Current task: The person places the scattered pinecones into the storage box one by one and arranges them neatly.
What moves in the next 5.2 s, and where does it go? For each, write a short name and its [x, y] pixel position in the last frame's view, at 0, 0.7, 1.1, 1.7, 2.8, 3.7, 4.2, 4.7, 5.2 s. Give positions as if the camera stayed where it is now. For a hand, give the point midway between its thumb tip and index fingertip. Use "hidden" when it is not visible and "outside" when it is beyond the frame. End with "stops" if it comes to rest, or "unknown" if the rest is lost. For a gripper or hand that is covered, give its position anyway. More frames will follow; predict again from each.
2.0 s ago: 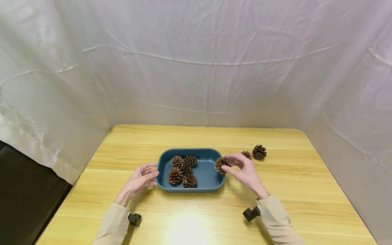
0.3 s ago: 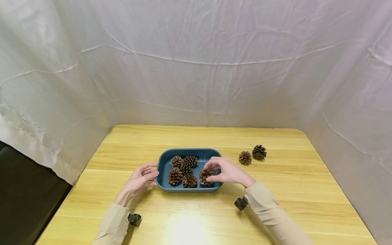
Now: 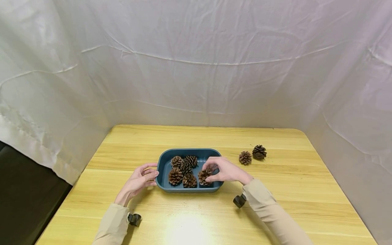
right hand: [205, 176] [204, 177] [203, 177] [204, 176] [203, 173] [210, 164] [218, 157] [226, 153] [234, 150]

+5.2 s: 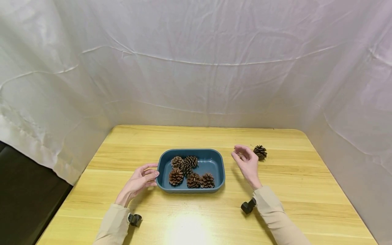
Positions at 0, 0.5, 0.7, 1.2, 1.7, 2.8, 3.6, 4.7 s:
small brown pinecone: [243, 157] [243, 157] [243, 157] [243, 157] [243, 157] [246, 158] [243, 156] [232, 151]
right hand: [235, 150] [243, 149] [246, 149] [247, 150] [248, 151] [246, 154] [245, 152] [234, 148]

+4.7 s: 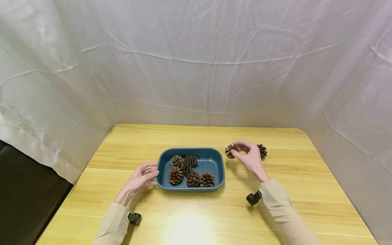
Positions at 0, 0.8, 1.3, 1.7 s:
small brown pinecone: [232, 151] [218, 152] [212, 154] hidden
right hand: [233, 147] [220, 148] [212, 151] unknown

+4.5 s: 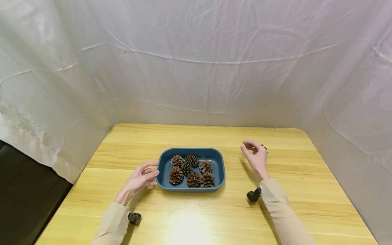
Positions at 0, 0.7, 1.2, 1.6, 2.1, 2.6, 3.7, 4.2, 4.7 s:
dark brown pinecone: [261, 150] [261, 150] [261, 150] [261, 150] [260, 150] [259, 150] [256, 147] [253, 144] [249, 141]
right hand: [244, 144] [256, 142] [259, 143] [260, 143] [260, 145] [261, 145] [256, 142] [253, 139] [249, 136]

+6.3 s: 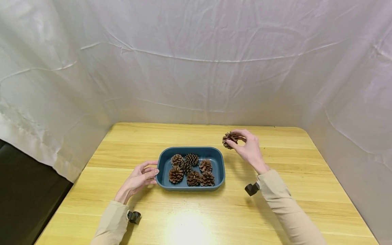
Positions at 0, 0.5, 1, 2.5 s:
dark brown pinecone: [230, 140] [222, 144] [217, 149] [211, 157]
right hand: [230, 137] [222, 143] [216, 148] [210, 154]

